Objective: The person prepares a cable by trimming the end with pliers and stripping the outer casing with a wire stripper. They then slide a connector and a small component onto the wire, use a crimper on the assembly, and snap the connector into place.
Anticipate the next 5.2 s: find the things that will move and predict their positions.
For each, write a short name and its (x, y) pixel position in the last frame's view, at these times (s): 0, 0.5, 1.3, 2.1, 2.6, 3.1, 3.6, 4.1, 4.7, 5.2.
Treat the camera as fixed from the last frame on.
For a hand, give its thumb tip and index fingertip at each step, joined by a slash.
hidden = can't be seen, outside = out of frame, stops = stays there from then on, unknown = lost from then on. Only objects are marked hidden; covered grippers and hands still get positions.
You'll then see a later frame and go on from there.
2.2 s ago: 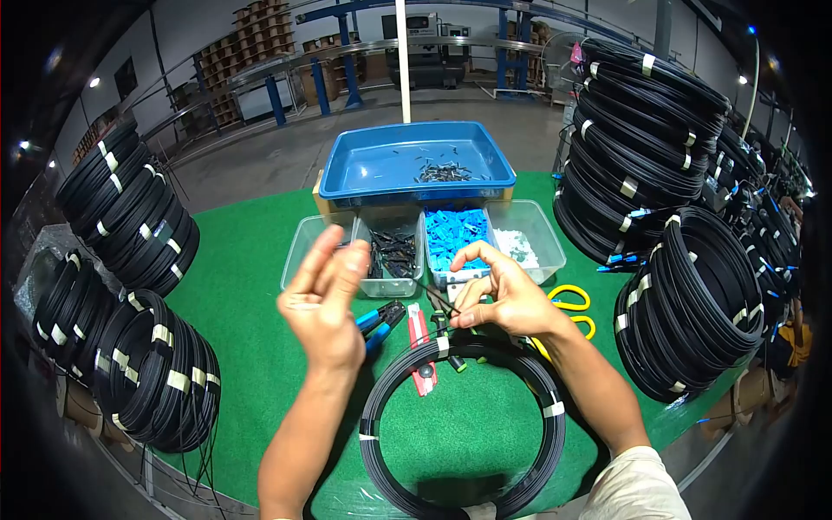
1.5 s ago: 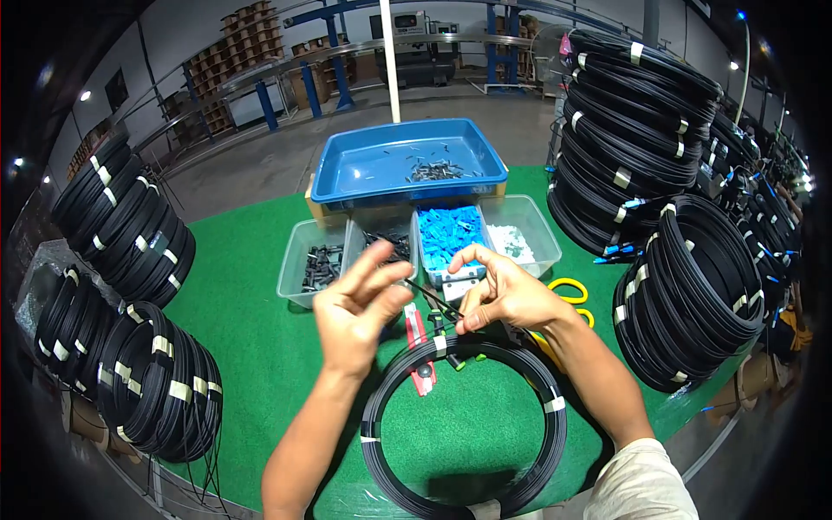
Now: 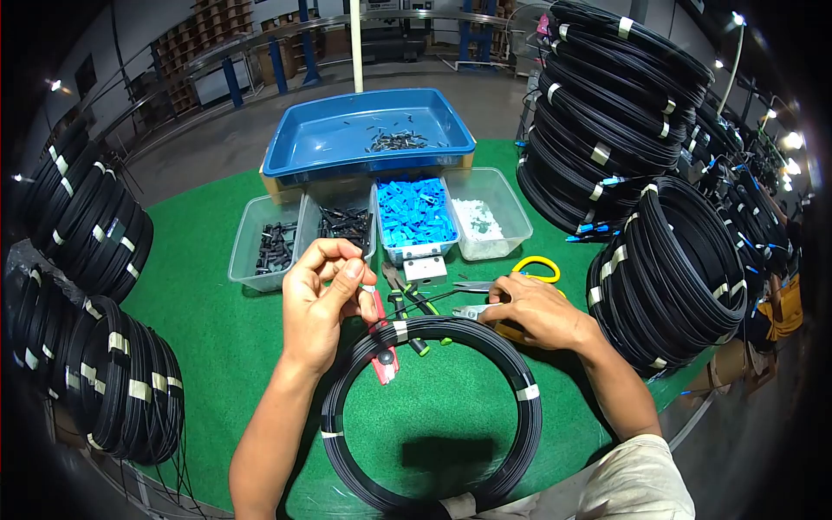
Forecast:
yellow-handled wire stripper pliers: (501, 322) (500, 323) (455, 210) (470, 244) (465, 251) (461, 254) (460, 256) (462, 257) (467, 255) (476, 249)
left hand: (357, 258)/(360, 253) (361, 266)/(358, 264) (377, 278)/(380, 267) (378, 287)/(380, 274) (381, 288)/(385, 275) unknown
right hand: (509, 328)/(483, 317) (513, 343)/(501, 319) (472, 228)/(456, 235) (459, 272)/(443, 265) (459, 276)/(444, 271) (460, 279)/(453, 278) (459, 282)/(455, 281) (458, 282)/(458, 280) (463, 279)/(465, 277) (467, 274)/(482, 270)

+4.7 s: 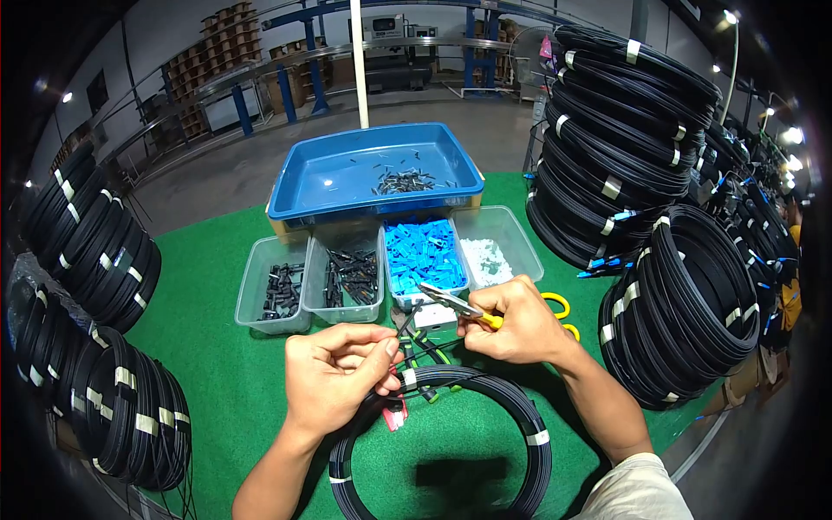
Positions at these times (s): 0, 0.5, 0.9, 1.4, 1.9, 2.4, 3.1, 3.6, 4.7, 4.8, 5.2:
coiled black cable with tape bands: (426, 376) (432, 376) (432, 383) (420, 391) (406, 397) (414, 397) (425, 398) (431, 396) (420, 394) (421, 393) (430, 392)
yellow-handled wire stripper pliers: (476, 313) (482, 307) (509, 262) (436, 163) (431, 153) (468, 214) (524, 370) hidden hidden hidden hidden
left hand: (391, 345)/(391, 332) (395, 343)/(396, 334) (390, 345)/(390, 336) (428, 371)/(430, 358) (428, 373)/(433, 360) (394, 349)/(398, 333) (390, 352)/(392, 335) (402, 365)/(399, 348) (302, 329)/(241, 269) (254, 316)/(199, 256) (302, 335)/(261, 258)
right hand: (473, 331)/(474, 328) (476, 325)/(491, 320) (498, 289)/(502, 288) (435, 176)/(441, 177) (449, 167)/(446, 159) (478, 231)/(474, 227) (504, 347)/(522, 331) (423, 295)/(427, 232) (416, 383)/(420, 322) (422, 379)/(424, 323) (433, 386)/(430, 334)

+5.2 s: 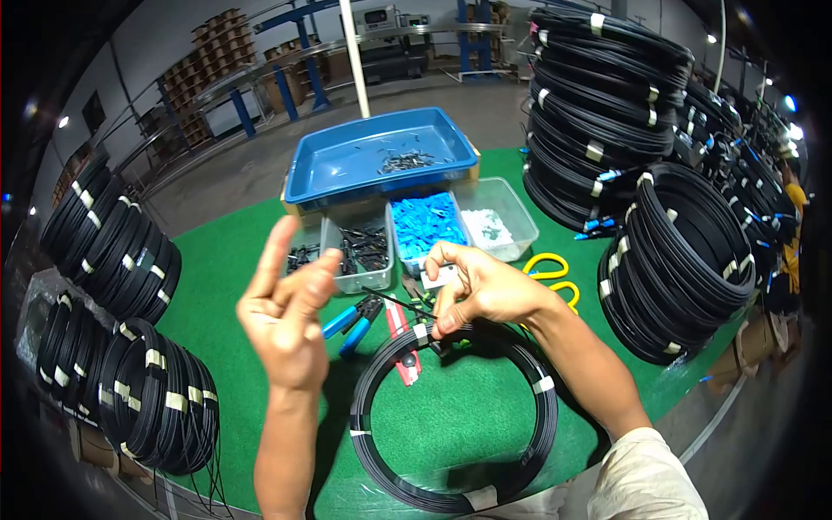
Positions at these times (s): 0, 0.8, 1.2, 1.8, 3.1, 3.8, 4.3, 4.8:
coiled black cable with tape bands: (435, 334) (440, 328) (432, 331) (434, 330) (433, 329) (433, 328) (436, 329) (426, 321)
left hand: (323, 274)/(287, 222) (333, 258)/(300, 229) (347, 264)/(317, 234) (405, 289)/(381, 250) (391, 291)/(369, 237) (406, 301)/(390, 244) (324, 257)/(316, 231) (350, 255)/(358, 247)
right hand: (438, 327)/(433, 282) (541, 342)/(514, 314) (511, 311)/(488, 275) (430, 289)/(426, 265) (454, 284)/(444, 272) (449, 291)/(442, 280) (457, 260)/(453, 251) (436, 264)/(432, 257)

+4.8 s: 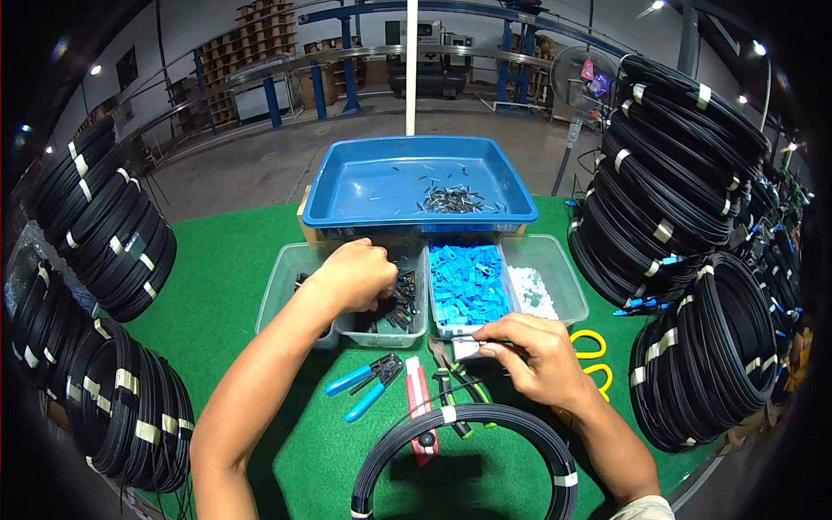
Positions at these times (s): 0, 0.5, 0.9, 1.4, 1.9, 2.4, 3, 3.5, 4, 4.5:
coiled black cable with tape bands: (464, 413) (461, 411) (458, 409) (461, 410) (471, 425) stops
small black connector: hidden hidden hidden (400, 296) (429, 345) (466, 376) (464, 387) (476, 383) (462, 367) (456, 366)
left hand: (371, 300)/(383, 293) (365, 286)/(384, 281) (368, 308)/(383, 300) (396, 297)/(403, 287) (434, 328)/(425, 311) (459, 383)/(462, 360) (456, 397)/(472, 368) (468, 391)/(474, 375) (460, 387)/(473, 343) (448, 382)/(452, 349)

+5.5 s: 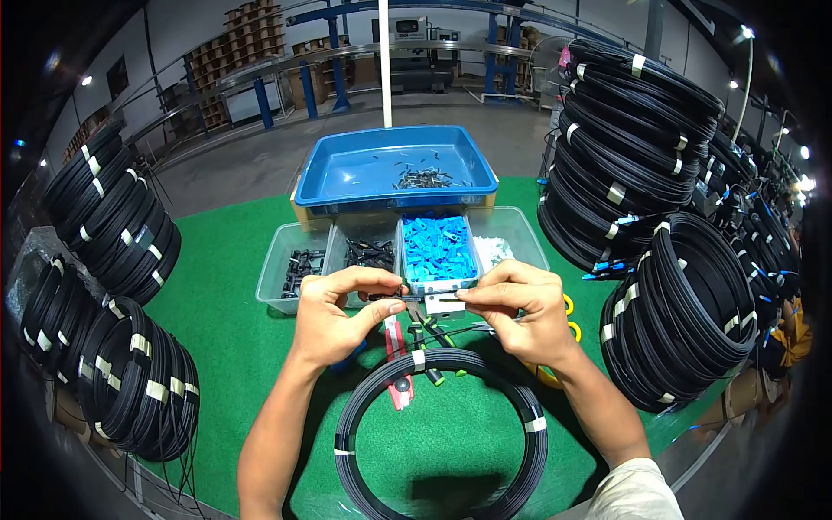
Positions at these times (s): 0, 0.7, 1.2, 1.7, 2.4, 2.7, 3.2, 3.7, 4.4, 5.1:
small black connector: (406, 294) (416, 312) (417, 312) (420, 313) (414, 313) (412, 314) (419, 318) stops
left hand: (398, 307)/(394, 283) (412, 318)/(410, 299) (414, 320)/(412, 300) (416, 322)/(415, 302) (409, 318)/(406, 298) (405, 317)/(407, 297) (409, 322)/(413, 302) stops
right hand: (479, 306)/(464, 293) (481, 316)/(462, 304) (477, 320)/(458, 307) (473, 322)/(459, 310) (480, 319)/(463, 306) (482, 329)/(465, 316) (480, 337)/(463, 321) (475, 342)/(464, 323) stops

